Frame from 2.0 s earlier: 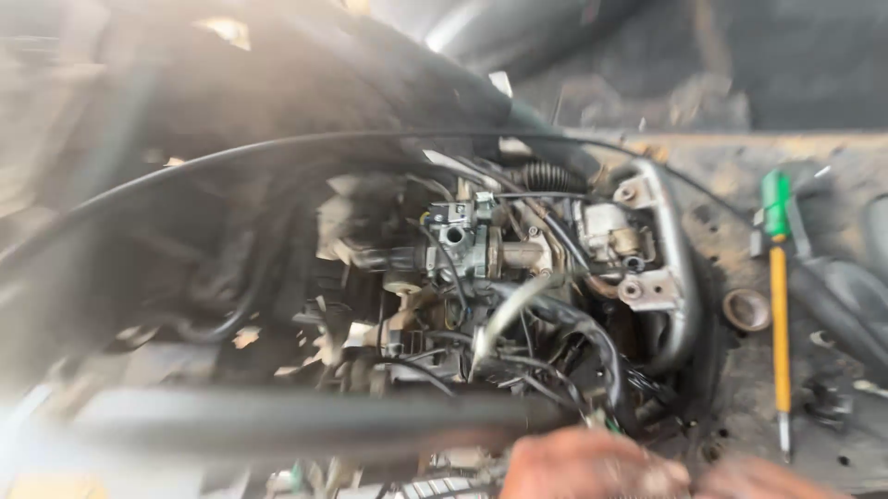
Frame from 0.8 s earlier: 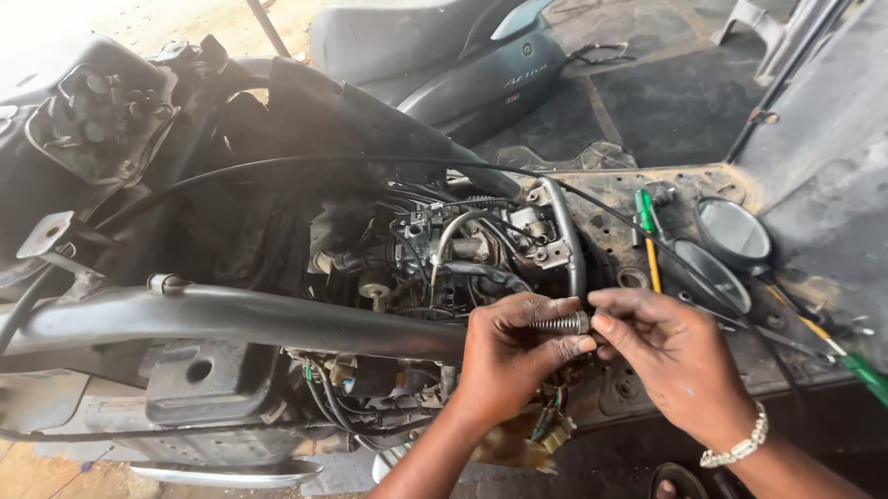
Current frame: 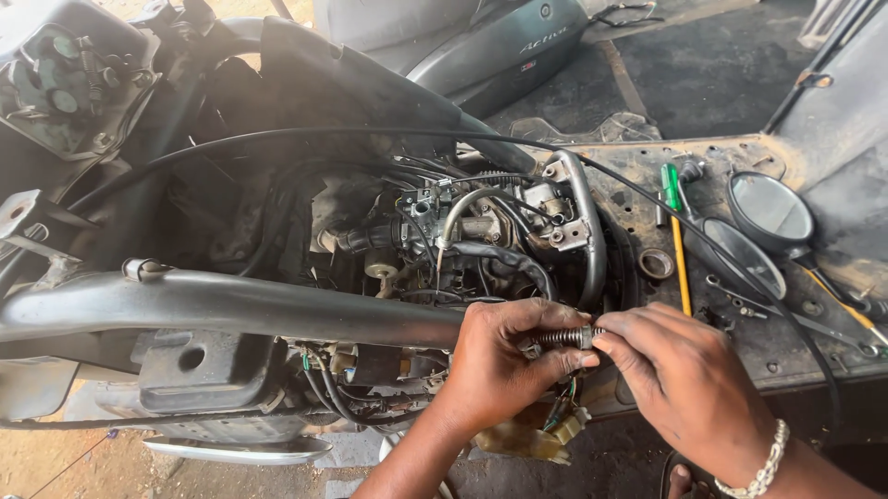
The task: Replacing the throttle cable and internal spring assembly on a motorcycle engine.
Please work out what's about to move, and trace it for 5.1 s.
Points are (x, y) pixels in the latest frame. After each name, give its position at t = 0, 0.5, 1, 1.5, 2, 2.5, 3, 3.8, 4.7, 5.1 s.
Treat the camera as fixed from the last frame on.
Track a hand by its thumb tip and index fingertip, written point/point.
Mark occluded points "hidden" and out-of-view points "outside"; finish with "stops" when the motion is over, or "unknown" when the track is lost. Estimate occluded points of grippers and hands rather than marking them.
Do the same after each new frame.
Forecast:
metal coil spring: (563, 337) (582, 331) (592, 343) (625, 345) (606, 329) (596, 341) (594, 338) (582, 328) (563, 325) (579, 348)
small silver threaded cap: (587, 337) (595, 326) (614, 343) (607, 347) (624, 325) (612, 343) (614, 338) (612, 337) (608, 338) (597, 353)
left hand: (589, 359)/(582, 324) (596, 346)/(589, 315) (596, 358)/(597, 332) (596, 332)/(592, 321) (611, 358)/(608, 323) (575, 307)/(555, 374) (593, 350)/(596, 331) (593, 338)/(598, 322) (588, 324)/(596, 326) (581, 309)/(563, 365)
right hand: (605, 342)/(607, 322) (618, 365)/(605, 302) (617, 365)/(616, 325) (605, 370)/(614, 328) (622, 346)/(632, 302) (610, 367)/(617, 323) (617, 361)/(622, 315) (615, 358)/(623, 315) (612, 360)/(618, 315) (598, 374)/(601, 331)

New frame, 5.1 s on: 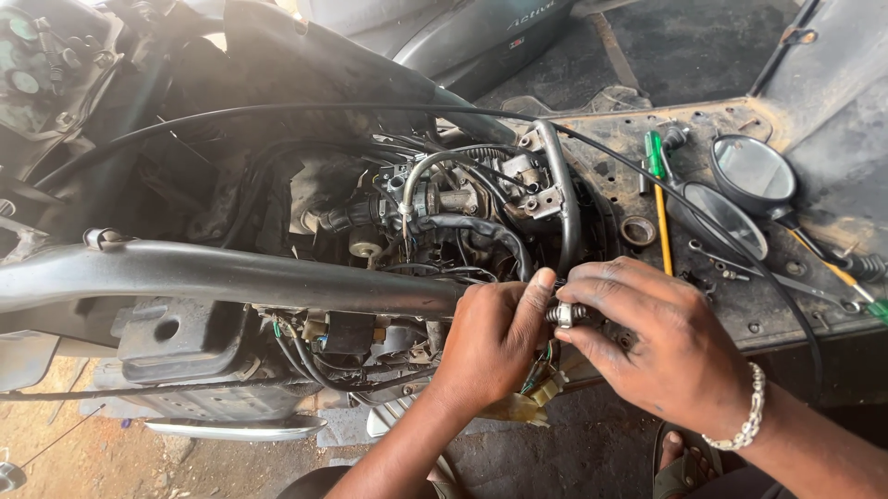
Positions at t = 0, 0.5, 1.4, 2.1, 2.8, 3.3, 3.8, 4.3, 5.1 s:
metal coil spring: (551, 315) (526, 292) (562, 297) (574, 290) hidden hidden hidden hidden hidden
small silver threaded cap: (565, 316) (576, 297) (580, 300) (744, 176) (821, 178) (796, 185) (668, 289) (635, 312) (644, 304)
worn throttle cable with dull metal elbow: (441, 157) (441, 157) (441, 157) (441, 157) (441, 157) (441, 157) (441, 157) (441, 157) (474, 148)
left hand: (550, 276)/(538, 332) (554, 284)/(564, 296) (554, 277)/(555, 313) (583, 302)/(566, 286) (679, 133)/(678, 138) (694, 127)/(685, 117) (610, 443)/(632, 386) (309, 315)/(292, 296) (403, 281)/(380, 244)
right hand: (566, 338)/(567, 294) (578, 321)/(583, 275) (577, 323)/(582, 277) (731, 198)/(745, 164) (794, 193)/(815, 178) (773, 197)/(789, 186) (665, 302)/(662, 283) (638, 324)/(651, 298) (614, 222)/(610, 203)

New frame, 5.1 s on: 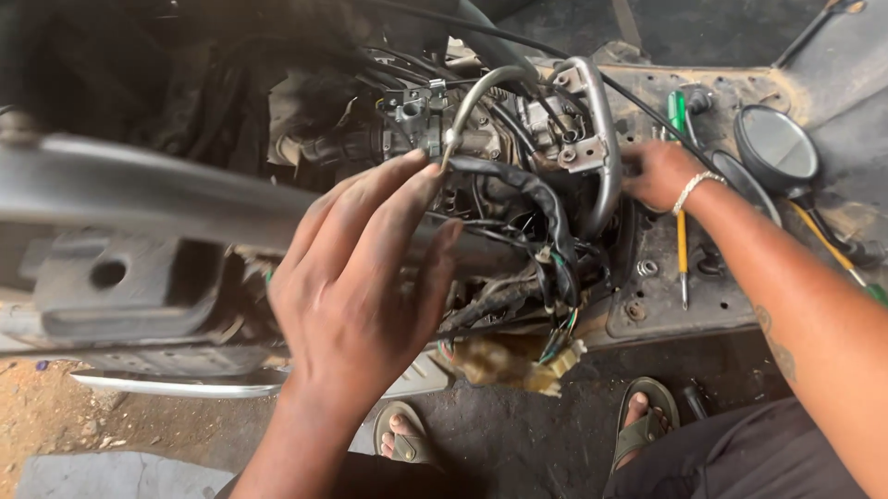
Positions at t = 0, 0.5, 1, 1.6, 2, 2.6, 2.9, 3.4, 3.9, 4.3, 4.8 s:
worn throttle cable with dull metal elbow: (499, 75) (450, 82) (452, 38) (543, 29) (710, 232) (722, 268) (720, 288) (734, 342) (798, 359) (831, 264) outside
left hand: (445, 222)/(428, 168) (500, 225)/(436, 97) (459, 202)/(405, 70) (509, 201)/(487, 109) (509, 207)/(495, 170) (643, 174)/(612, 119) (625, 166)/(594, 87) (626, 190)/(609, 112) (647, 185)/(582, 139) (644, 167)/(589, 95) (501, 438)/(431, 283)
right hand: (619, 183)/(616, 163) (609, 191)/(605, 177) (601, 193)/(604, 171) (595, 210)/(625, 236) (711, 196)/(694, 230) (648, 180)/(655, 141) (693, 183)/(683, 171) (702, 241)/(695, 219) (714, 177)/(701, 156) (850, 134)/(858, 118) (558, 296)/(558, 264)

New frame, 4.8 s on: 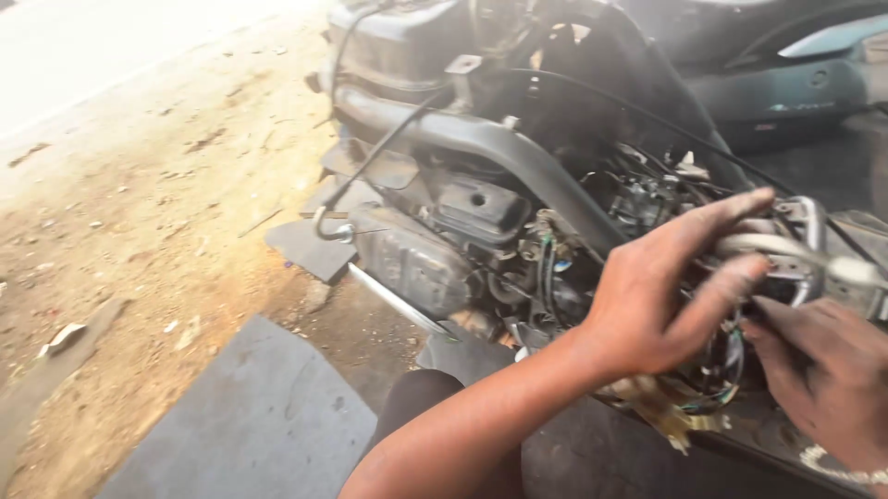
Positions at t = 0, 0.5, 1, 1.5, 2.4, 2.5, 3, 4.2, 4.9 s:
worn throttle cable with dull metal elbow: (770, 245) (668, 270) (787, 233) (759, 263) (761, 258) (746, 269) (672, 209) (806, 355) (766, 290)
long black throttle cable with shiny elbow: (624, 104) (624, 104) (624, 104) (791, 149) (690, 83) (679, 73) (721, 173) (729, 175) (739, 166)
left hand: (749, 272)/(748, 200) (668, 273)/(703, 230) (781, 252)/(754, 240) (727, 230)/(723, 273) (804, 272)/(856, 240) (797, 298)/(828, 312) (702, 214)/(737, 238) (790, 421)/(818, 379) (782, 291)/(778, 342)
right hand: (753, 322)/(762, 301) (726, 341)/(732, 278) outside outside outside outside (681, 438)/(700, 411) (814, 407)/(835, 384) (785, 441)/(865, 413)

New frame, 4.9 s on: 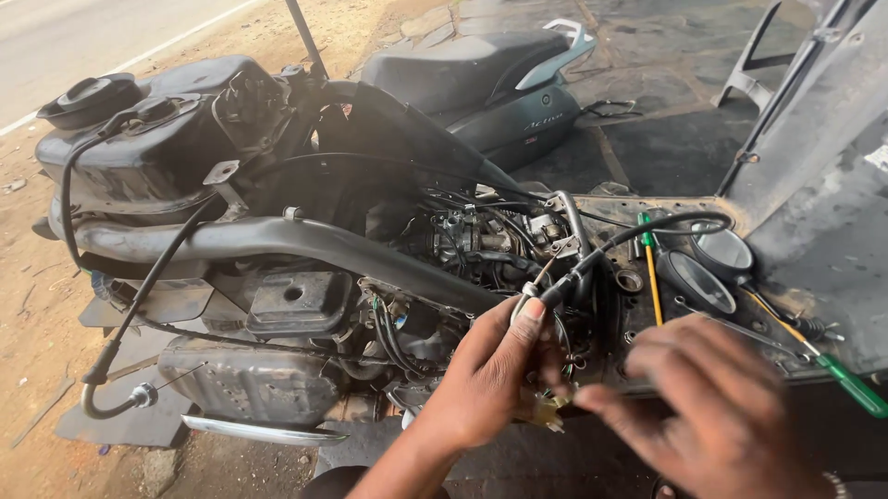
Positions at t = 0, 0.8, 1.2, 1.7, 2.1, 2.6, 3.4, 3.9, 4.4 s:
worn throttle cable with dull metal elbow: (524, 302) (554, 315) (570, 321) (530, 320) (493, 285) (495, 253) (495, 299) (524, 314) (541, 326)
long black throttle cable with shiny elbow: (506, 190) (476, 188) (482, 192) (512, 193) (497, 180) (520, 187) (481, 188) (511, 182) (516, 181)
roll of black electrical tape: (629, 281) (629, 281) (629, 281) (629, 281) (629, 281) (631, 285) (569, 324) (599, 342) (593, 360)
left hand: (532, 300)/(550, 339) (533, 289)/(556, 334) (554, 304)/(535, 372) (567, 313)/(566, 349) (529, 276)/(528, 313) (482, 254)/(486, 304) (551, 318)/(535, 328) (566, 326)/(569, 313) (569, 354)/(582, 321)
right hand: (590, 413)/(622, 364) (603, 339)/(597, 295) (611, 339)/(598, 306) (606, 331)/(601, 293) (597, 360)/(611, 329) (625, 299)/(636, 285) (586, 346)/(575, 328) (597, 379)/(596, 362) (597, 393)/(601, 376)

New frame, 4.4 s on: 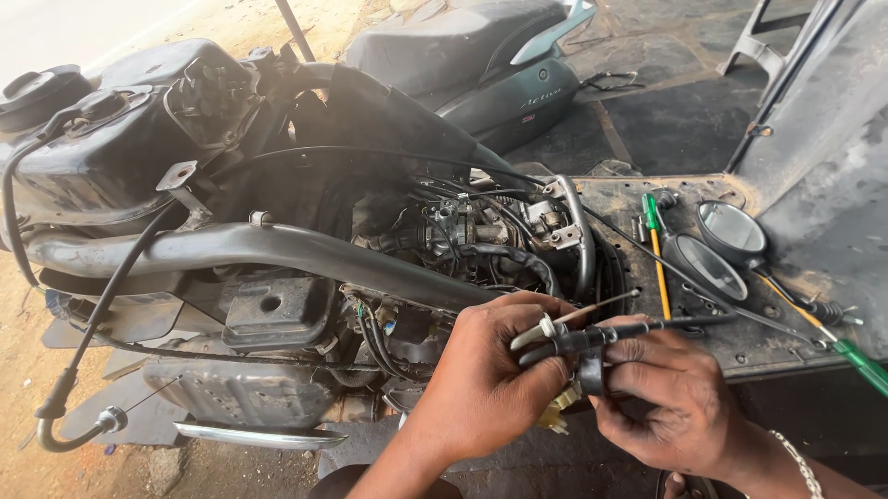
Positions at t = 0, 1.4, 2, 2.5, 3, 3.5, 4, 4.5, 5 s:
worn throttle cable with dull metal elbow: (531, 335) (552, 352) (566, 362) (566, 365) (561, 361) (571, 373) (582, 381) (567, 373) (567, 370)
roll of black electrical tape: (591, 369) (617, 379) (629, 378) (628, 375) (629, 378) (627, 379) (631, 374) (640, 374) (644, 379)
left hand: (564, 367)/(577, 328) (584, 389)/(545, 378) (595, 392)/(561, 374) (593, 387)/(575, 361) (576, 394)/(556, 367) (597, 391)/(582, 361) (603, 385)/(580, 358) (595, 388)/(603, 344) (591, 385)/(581, 360)
right hand: (597, 400)/(601, 383) (614, 403)/(618, 384) (619, 404)/(619, 383) (623, 399)/(616, 378) (617, 405)/(624, 401) (618, 401)/(605, 376) (631, 402)/(616, 382) (645, 397)/(634, 363) (649, 396)/(633, 393)

